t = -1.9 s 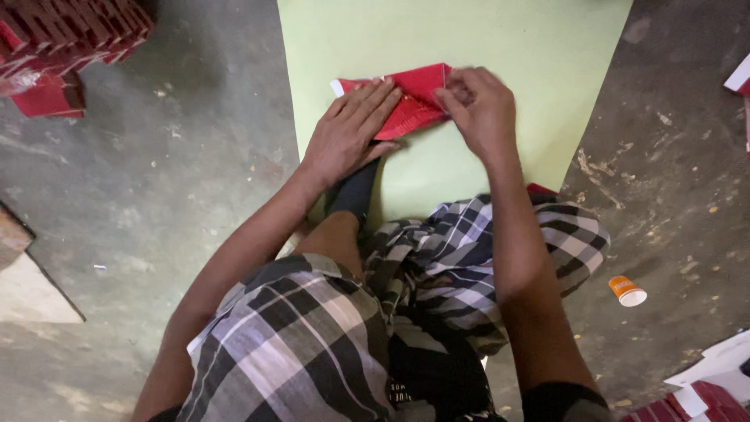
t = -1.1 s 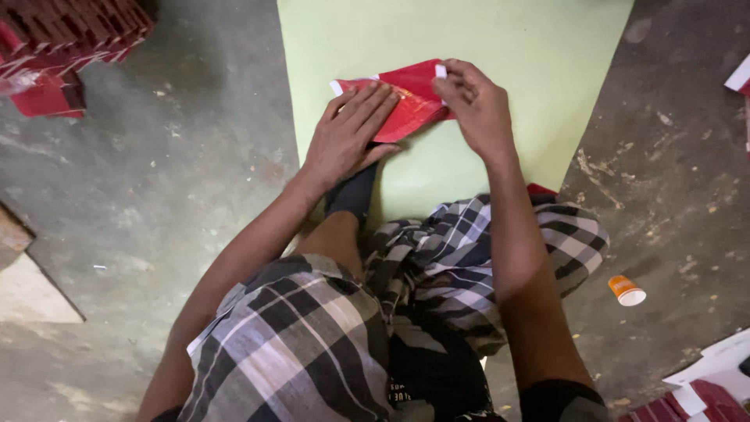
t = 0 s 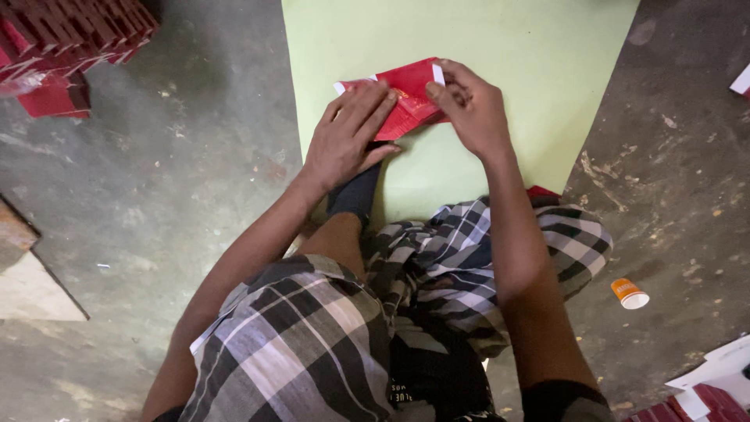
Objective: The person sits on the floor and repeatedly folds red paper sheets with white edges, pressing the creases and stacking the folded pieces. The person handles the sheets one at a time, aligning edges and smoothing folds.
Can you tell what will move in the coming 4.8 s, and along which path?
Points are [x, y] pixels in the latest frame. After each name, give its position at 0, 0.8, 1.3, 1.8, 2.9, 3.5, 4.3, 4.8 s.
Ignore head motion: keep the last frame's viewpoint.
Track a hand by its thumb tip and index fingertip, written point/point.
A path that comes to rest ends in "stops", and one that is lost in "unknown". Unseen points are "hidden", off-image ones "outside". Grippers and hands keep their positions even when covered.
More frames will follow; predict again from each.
stack of red paper sheets with white edges: [404, 96] [403, 96] [398, 94] [398, 92] [394, 91] [395, 90] [389, 88] [388, 91]
left hand: [399, 152]/[391, 93] [395, 148]/[389, 90] [394, 149]/[385, 94] [393, 148]/[384, 95] [390, 147]/[377, 91] [388, 143]/[372, 92] stops
right hand: [433, 89]/[437, 66] [429, 89]/[439, 77] [414, 89]/[420, 68] [418, 85]/[423, 61] [404, 89]/[411, 71] [423, 86]/[436, 64] [399, 88]/[407, 61] [402, 79]/[409, 58]

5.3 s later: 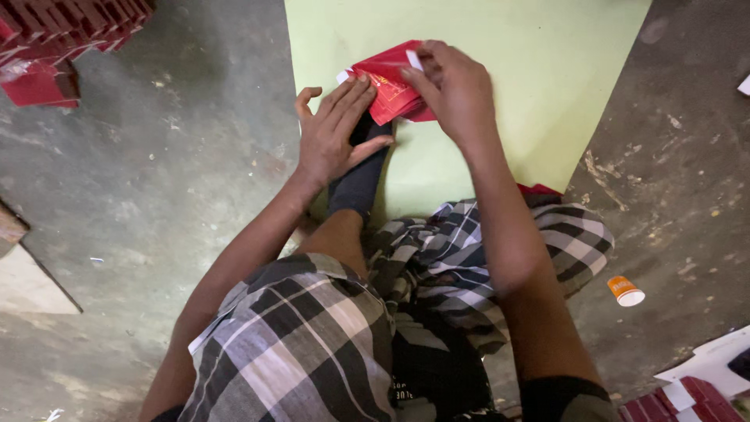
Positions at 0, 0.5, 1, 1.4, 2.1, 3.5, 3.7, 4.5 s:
stack of red paper sheets with white edges: [391, 83] [392, 77] [391, 76] [389, 77] [427, 79] [429, 95] [432, 95] [445, 93]
left hand: [390, 140]/[370, 84] [389, 140]/[365, 81] [388, 138]/[366, 80] [387, 131]/[366, 79] [408, 94]/[395, 49] outside outside outside
right hand: [404, 71]/[420, 50] [416, 71]/[425, 48] [405, 71]/[416, 59] [408, 77]/[419, 56] [410, 129]/[417, 96] [470, 114]/[482, 127] [466, 115]/[479, 129] [471, 103]/[475, 105]

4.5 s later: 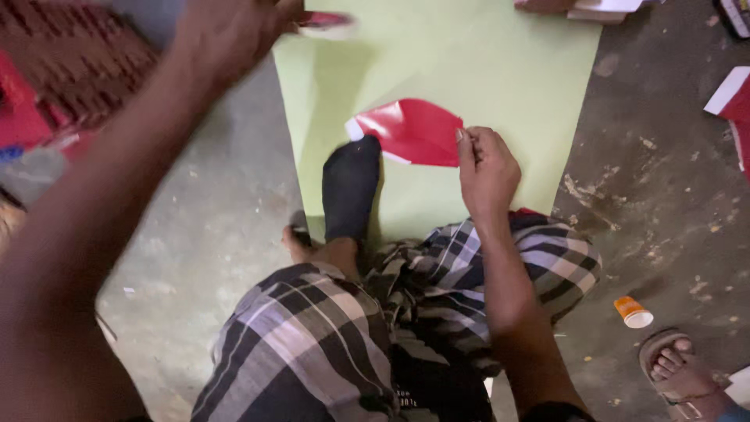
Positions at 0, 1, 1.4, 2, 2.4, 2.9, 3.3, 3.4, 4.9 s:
stack of red paper sheets with white edges: [412, 132] [371, 143] stops
bunch of red paper sheets with white backs: [319, 20] [359, 89] [382, 128] [424, 137] [424, 153] [422, 146] [422, 141] [419, 147] [413, 134]
left hand: [310, 31]/[290, 10] [339, 113]/[340, 95] [376, 138]/[386, 123] [404, 154]/[411, 140] [402, 169]/[414, 158] [401, 161]/[404, 145] [404, 158]/[409, 141] [401, 159]/[406, 142] [381, 153]/[383, 120]
right hand: [454, 135]/[459, 136] [357, 122]/[366, 76] [385, 125]/[372, 124] [434, 144]/[440, 142] [426, 167]/[427, 159] [434, 155]/[444, 154] [429, 150]/[428, 150] [438, 140]/[423, 151] [425, 142]/[434, 167]

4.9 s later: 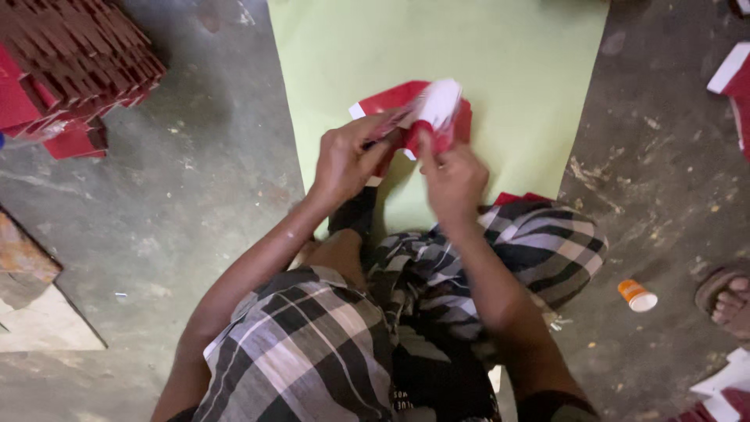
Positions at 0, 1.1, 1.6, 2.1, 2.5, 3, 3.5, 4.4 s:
bunch of red paper sheets with white backs: [416, 123] [375, 99] [384, 108] [389, 103] [392, 108] [389, 114] stops
left hand: [385, 142]/[386, 109] [350, 100]/[350, 89] [351, 109]/[353, 88] [364, 102]/[363, 88] [362, 108]/[363, 94] [361, 132]/[366, 100] [375, 158]/[375, 112] [378, 159]/[375, 109]
right hand: [429, 131]/[437, 157] [431, 118]/[427, 112] [430, 124]/[433, 117] [438, 114]/[436, 93] [443, 118]/[439, 111] [441, 116]/[439, 111] [426, 107]/[426, 93] [437, 98]/[449, 90]

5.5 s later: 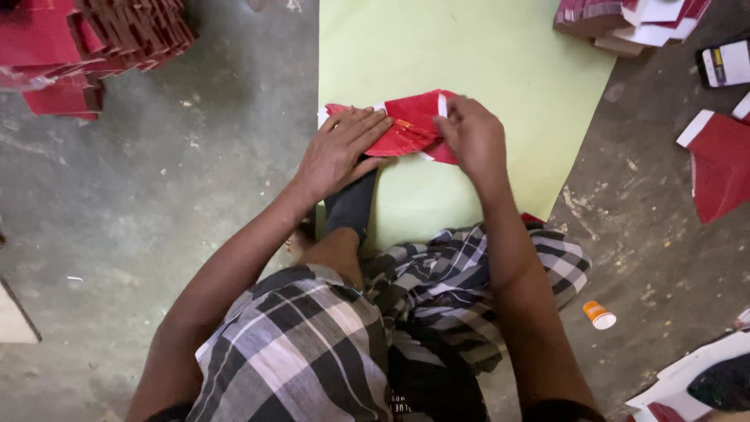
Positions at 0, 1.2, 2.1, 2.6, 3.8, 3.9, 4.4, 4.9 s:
bunch of red paper sheets with white backs: [402, 125] [398, 124] [393, 121] [380, 119] [372, 114] [370, 114] [367, 119] [369, 111]
left hand: [386, 164]/[387, 117] [381, 165]/[385, 118] [380, 163]/[379, 116] [367, 163]/[367, 116] [355, 158]/[354, 113] [354, 161]/[353, 114] [354, 161]/[354, 116] [342, 148]/[353, 115]
right hand: [435, 121]/[447, 110] [433, 119]/[443, 105] [422, 113]/[433, 100] [409, 111]/[417, 95] [388, 102]/[401, 83] [378, 108]/[390, 92] [377, 107]/[392, 89] [394, 102]/[400, 90]

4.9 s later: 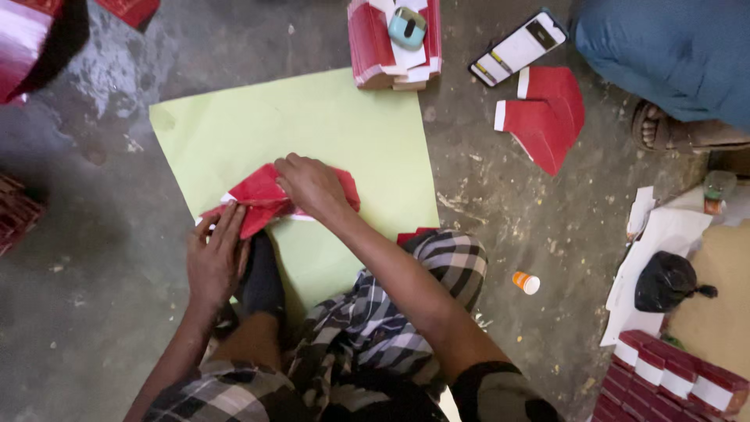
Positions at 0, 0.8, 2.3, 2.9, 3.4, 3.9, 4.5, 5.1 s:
bunch of red paper sheets with white backs: [257, 198] [251, 199] [248, 201] [247, 202] [243, 203] [242, 206] [246, 198] [253, 198]
right hand: [277, 181]/[278, 170] [257, 193]/[262, 179] [252, 197]/[254, 177] [250, 192]/[256, 174] [247, 193]/[253, 176] [248, 191]/[253, 174] [252, 201]/[255, 181] [269, 183]/[267, 169]

